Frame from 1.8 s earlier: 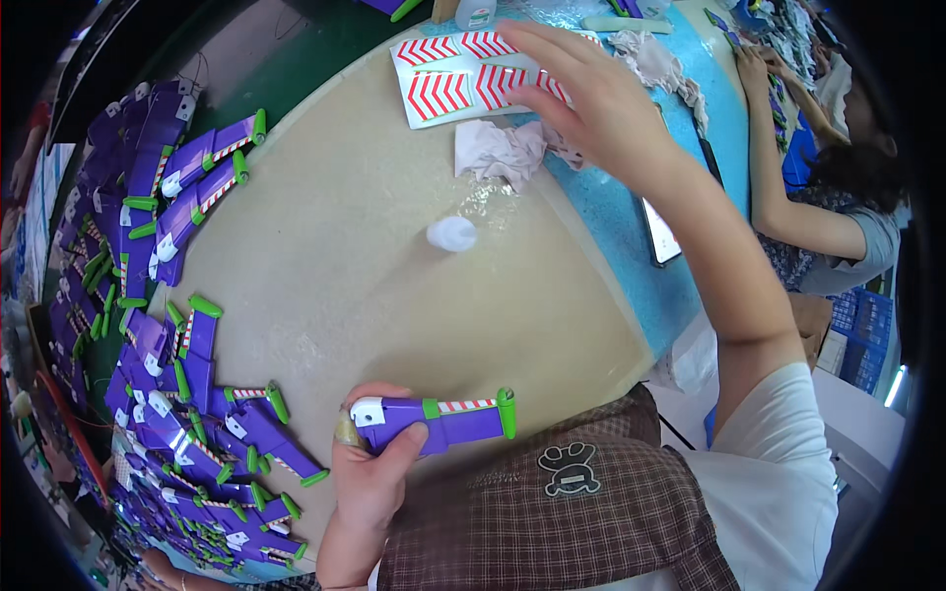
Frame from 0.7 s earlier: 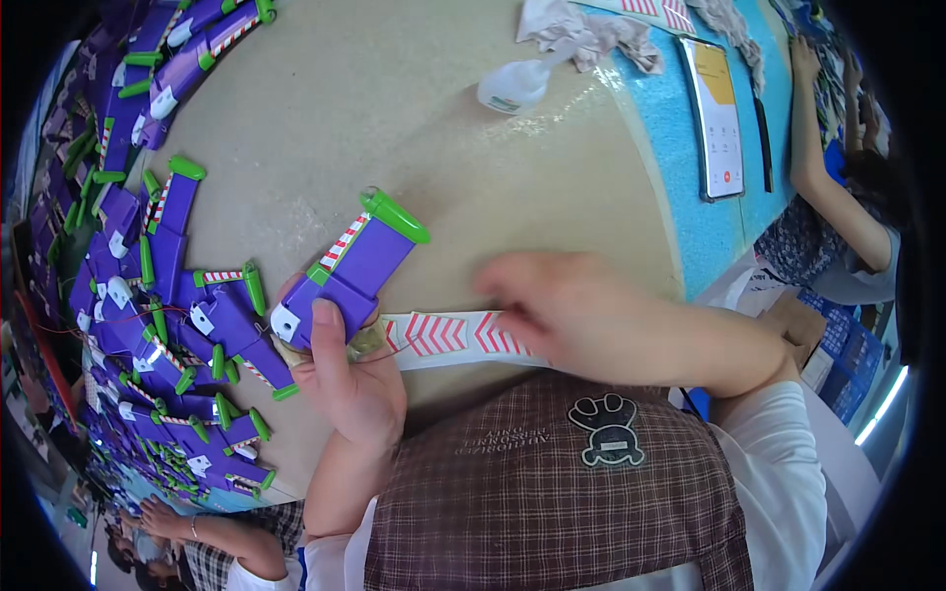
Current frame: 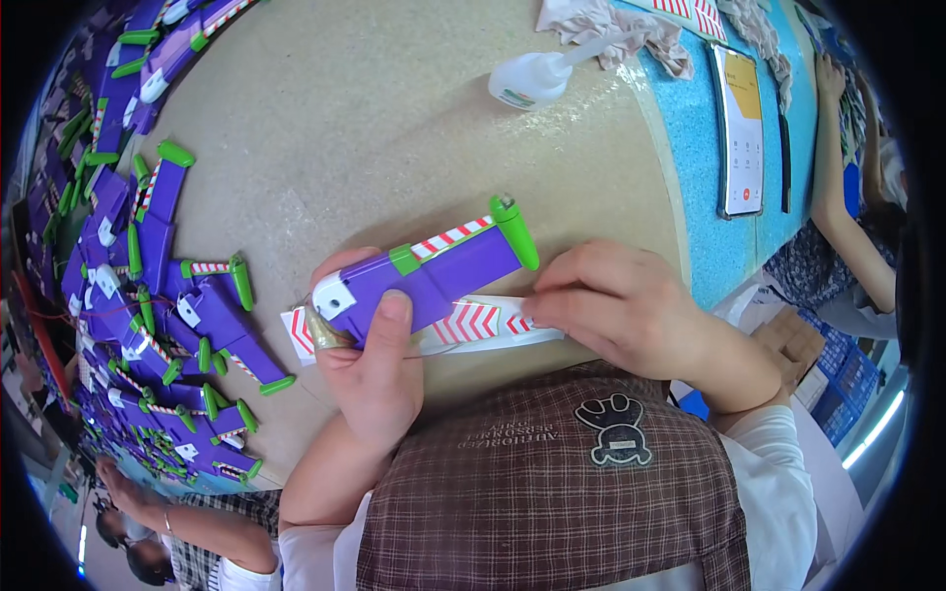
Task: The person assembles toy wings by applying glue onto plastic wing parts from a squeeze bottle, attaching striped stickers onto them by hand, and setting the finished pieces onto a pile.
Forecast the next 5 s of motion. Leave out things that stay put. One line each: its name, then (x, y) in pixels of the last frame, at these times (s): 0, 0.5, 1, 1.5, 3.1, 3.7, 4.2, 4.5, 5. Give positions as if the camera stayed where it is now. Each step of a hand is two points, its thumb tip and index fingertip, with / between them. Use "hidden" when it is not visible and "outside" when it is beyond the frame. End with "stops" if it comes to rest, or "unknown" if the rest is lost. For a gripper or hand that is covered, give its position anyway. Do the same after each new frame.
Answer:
white squeeze glue bottle: (531, 80) (531, 80) (531, 80) (531, 80) (531, 80) (675, 341) (663, 349) (684, 373) (601, 151)
purple toy wing: (424, 276) (508, 411) (502, 400) (397, 345) hidden hidden hidden hidden hidden
purple toy wing: (174, 59) (174, 59) (174, 59) (174, 59) (398, 355) (420, 302) (431, 305) (430, 281) (440, 289)
white sticker backing strip: (443, 327) (455, 360) stops
red and white striped sticker: (525, 319) (528, 365) (509, 356) (447, 313) hidden hidden hidden hidden hidden
left hand: (393, 294)/(358, 251) (526, 426)/(512, 347) (511, 401)/(492, 333) (381, 352)/(373, 289) (383, 386)/(352, 360) (378, 338)/(367, 296) (387, 336)/(373, 293) (398, 347)/(391, 334) (410, 312)/(385, 283)
right hand: (558, 329)/(547, 312) (553, 338)/(554, 323) (553, 371)/(544, 223) (496, 407)/(513, 364) (475, 364)/(472, 318) (616, 386)/(661, 292) (611, 411)/(642, 315) (625, 437)/(666, 337) (585, 196)/(619, 122)

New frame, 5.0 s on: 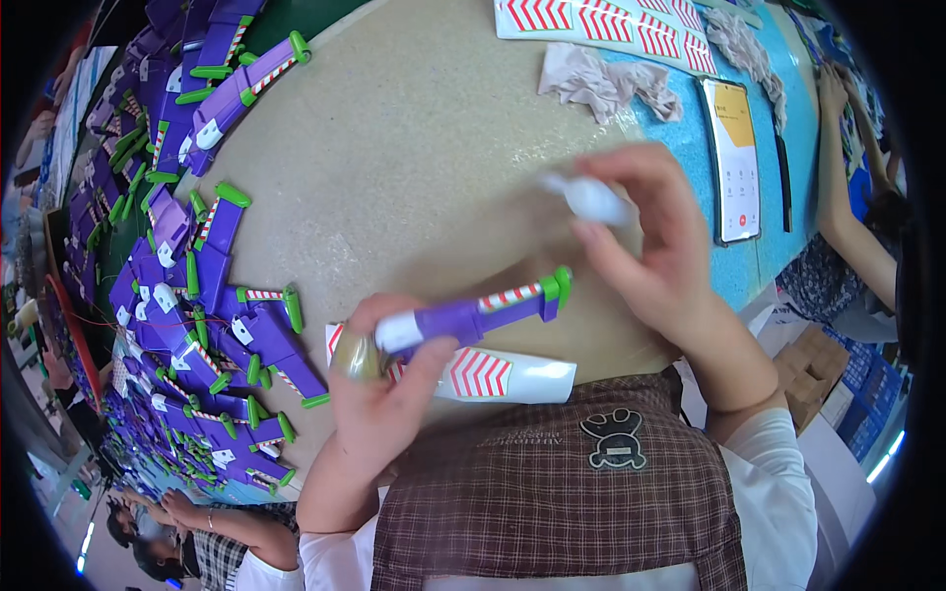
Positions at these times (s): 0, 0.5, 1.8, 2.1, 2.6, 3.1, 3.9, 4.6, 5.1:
white squeeze glue bottle: (596, 201) (540, 175) (540, 175) (540, 175) (540, 175) (540, 175) (540, 175) (589, 199) (647, 393)
purple toy wing: (466, 318) (496, 343) (522, 418) (513, 406) (487, 425) (457, 387) hidden hidden hidden
purple toy wing: (238, 96) (238, 96) (238, 96) (238, 96) (238, 96) (238, 96) (286, 171) (456, 316) (455, 347)
white sticker backing strip: (473, 375) (473, 375) (473, 375) (473, 375) (473, 375) (473, 375) (503, 379) (526, 374) (526, 374)
red and white striped sticker: (482, 374) (482, 374) (544, 380) (532, 380) (498, 362) (465, 414) hidden hidden hidden
left hand: (440, 337)/(420, 312) (455, 334)/(459, 317) (539, 434)/(529, 372) (538, 427)/(527, 362) (460, 382)/(462, 335) (490, 409)/(449, 309) (263, 221)/(263, 182) (418, 351)/(405, 318) (436, 366)/(419, 333)
right hand: (584, 239)/(609, 175) (534, 374)/(519, 314) (567, 363)/(573, 352) (553, 367)/(556, 357) (576, 436)/(572, 390) (518, 317)/(501, 309) (504, 354)/(501, 327) (576, 242)/(568, 167) (602, 433)/(635, 360)

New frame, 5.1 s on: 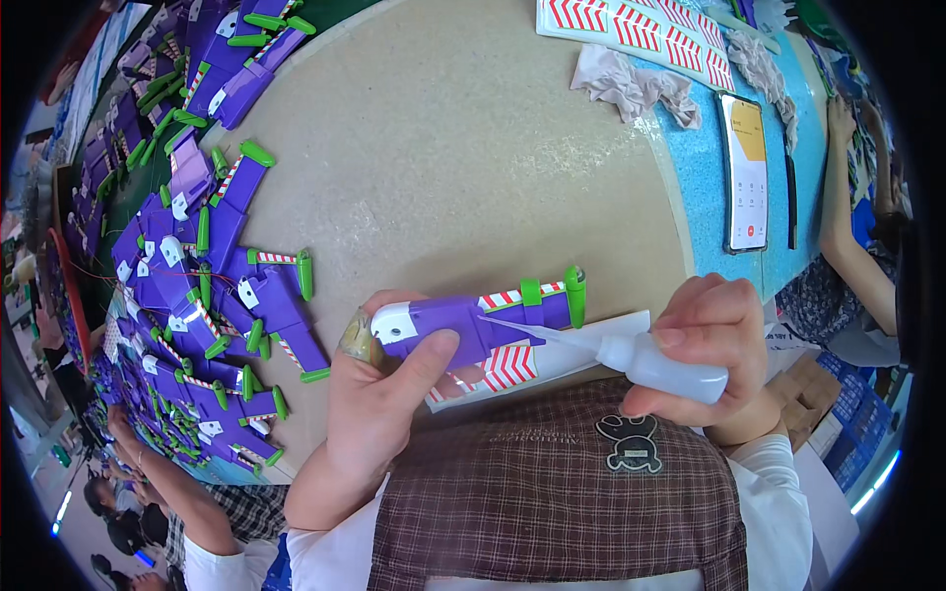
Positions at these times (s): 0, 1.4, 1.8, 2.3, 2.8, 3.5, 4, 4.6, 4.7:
white squeeze glue bottle: (670, 369) (632, 218) (463, 145) stops
purple toy wing: (473, 322) (475, 307) (501, 328) (489, 350) (402, 298) (538, 405) (530, 401) (467, 326) (467, 331)
white sticker backing strip: (540, 361) (540, 361) (540, 361) (527, 359) (515, 358) (539, 354) stops
red and white striped sticker: (510, 365) (510, 365) (510, 365) (509, 362) (507, 360) (561, 344) (539, 362) (528, 337) (520, 344)
left hand: (452, 341)/(436, 308) (460, 331)/(440, 303) (462, 315)/(476, 305) (479, 354)/(462, 311) (329, 315)/(323, 271) (537, 410)/(532, 344) (544, 409)/(532, 336) (463, 339)/(451, 277) (478, 357)/(450, 275)
right hand: (616, 419)/(657, 339) (617, 250)/(638, 191) (561, 376)/(562, 295) (522, 406)/(511, 333) (537, 369)/(525, 335) (596, 326)/(595, 314) (561, 359)/(561, 334) (541, 391)/(557, 352) (537, 380)/(547, 341)

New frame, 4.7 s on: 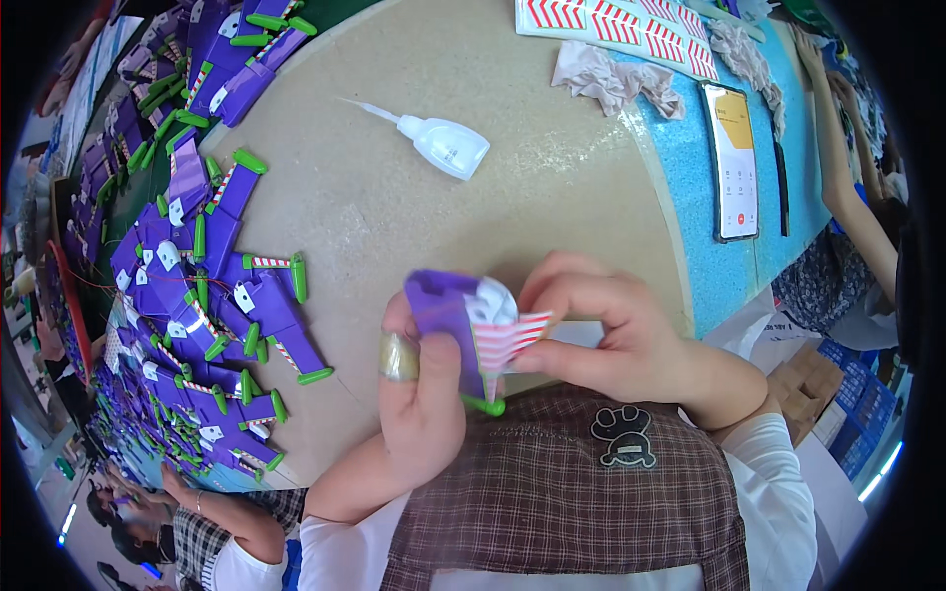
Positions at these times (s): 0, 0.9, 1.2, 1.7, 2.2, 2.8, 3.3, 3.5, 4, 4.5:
white squeeze glue bottle: (446, 146) (446, 146) (446, 146) (461, 155) (675, 337) (681, 353) (616, 200) (535, 152) stops
purple toy wing: hidden outside (471, 309) (395, 329) (467, 305) (471, 293) (454, 303) (457, 311) (494, 355) (375, 325)
white sticker backing strip: (569, 334) (569, 334) (569, 334) (569, 334) (569, 334) (569, 334) (569, 334) (569, 334) (569, 334) (478, 360)
left hand: (466, 352)/(438, 275) outside (441, 333)/(405, 262) (324, 320)/(342, 308) (413, 319)/(420, 298) (448, 351)/(431, 330) (433, 328)/(407, 298) (410, 304)/(412, 289) (484, 355)/(462, 322) (331, 334)/(317, 297)
right hand: (525, 374)/(534, 336) (654, 335)/(639, 315) (513, 332)/(516, 267) (455, 165)/(450, 127) (626, 400)/(656, 306) (642, 424)/(670, 329) (599, 236)/(617, 175) (573, 253)/(603, 176) (526, 391)/(511, 336) (487, 363)/(464, 340)

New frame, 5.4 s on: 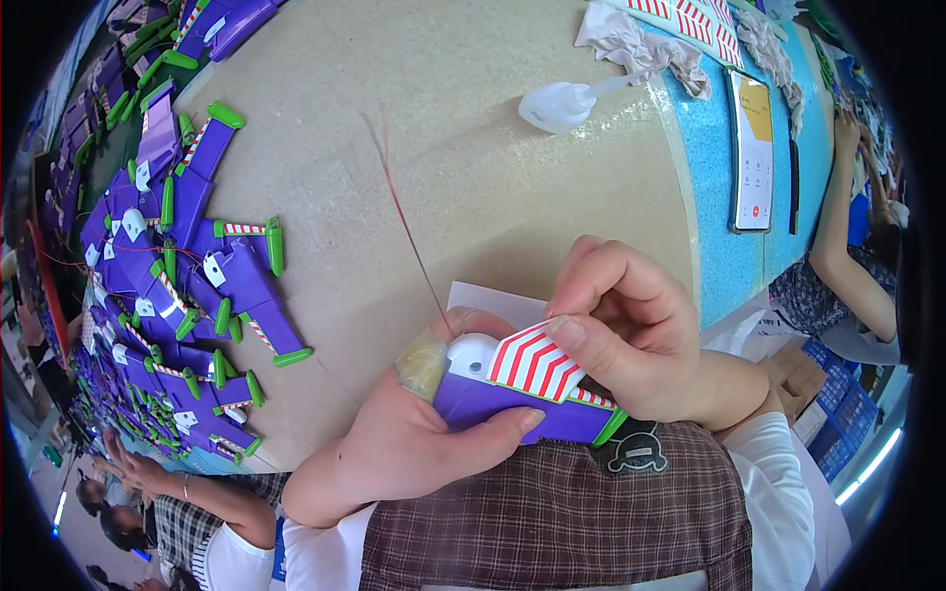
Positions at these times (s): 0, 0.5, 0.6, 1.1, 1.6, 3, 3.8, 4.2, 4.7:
white squeeze glue bottle: (557, 106) (557, 106) (557, 106) (557, 106) (557, 106) (552, 139) (698, 357) (701, 352) (587, 130)
purple toy wing: (520, 405) (498, 390) (493, 400) (442, 339) hidden hidden hidden hidden hidden
purple toy wing: hidden hidden hidden hidden hidden (449, 280) (480, 294) (494, 285) (472, 294)
red and white striped sticker: (538, 362) (493, 328) (495, 326) (464, 362) hidden hidden hidden hidden hidden
left hand: (533, 418)/(521, 344) (450, 348)/(458, 300) (432, 332)/(443, 278) (487, 374)/(422, 256) outside (364, 260)/(389, 254) (422, 311)/(421, 282) (448, 353)/(468, 356) (428, 285)/(421, 266)
right hand: (561, 335)/(560, 317) (606, 374)/(578, 269) (592, 421)/(575, 356) (504, 326)/(514, 304) (621, 574)/(593, 534) (558, 154)/(566, 103) (653, 425)/(696, 333) (654, 425)/(700, 325) (607, 170)/(639, 104)

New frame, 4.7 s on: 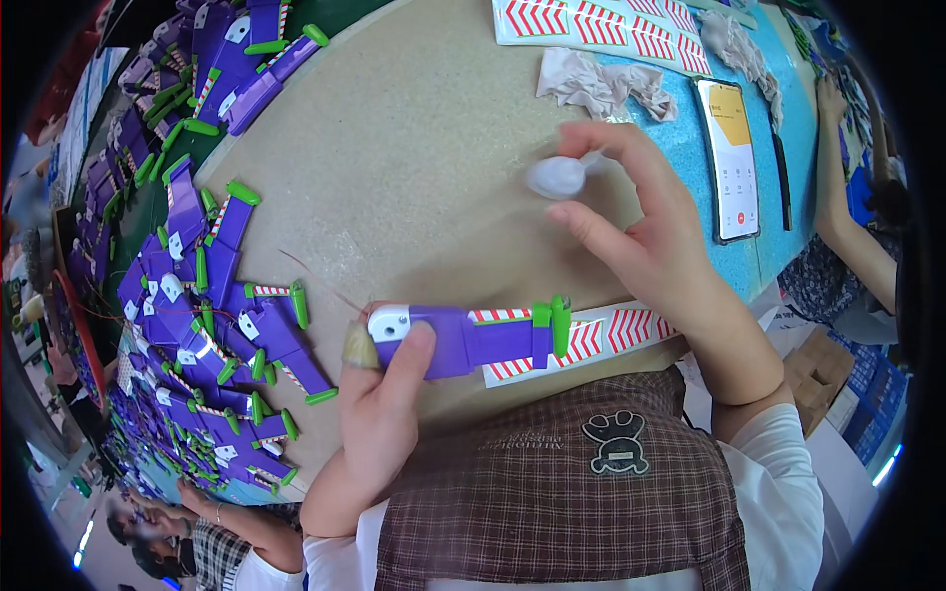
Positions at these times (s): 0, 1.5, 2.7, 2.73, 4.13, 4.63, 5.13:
white squeeze glue bottle: (557, 177) (504, 191) (504, 191) (504, 191) (504, 191) (504, 191) (503, 210)
purple toy wing: (466, 337) (438, 316) (526, 412) (526, 412) hidden hidden hidden
purple toy wing: (270, 83) (270, 83) hidden hidden (237, 53) (489, 404) (462, 359)
white sticker backing strip: (591, 338) (506, 353) (492, 385) stops
red and white striped sticker: hidden (540, 346) (535, 375) (535, 374) hidden hidden hidden
left hand: (427, 333)/(422, 316) (407, 327)/(388, 296) (546, 426)/(532, 362) (546, 424)/(532, 361) outside/(354, 1) (449, 383)/(464, 324) (393, 378)/(392, 355)
right hand: (575, 215)/(596, 150) (551, 359)/(538, 326) (553, 364)/(560, 354) (553, 364)/(557, 354) (518, 321)/(511, 311) (525, 388)/(500, 378) (526, 228)/(504, 182)

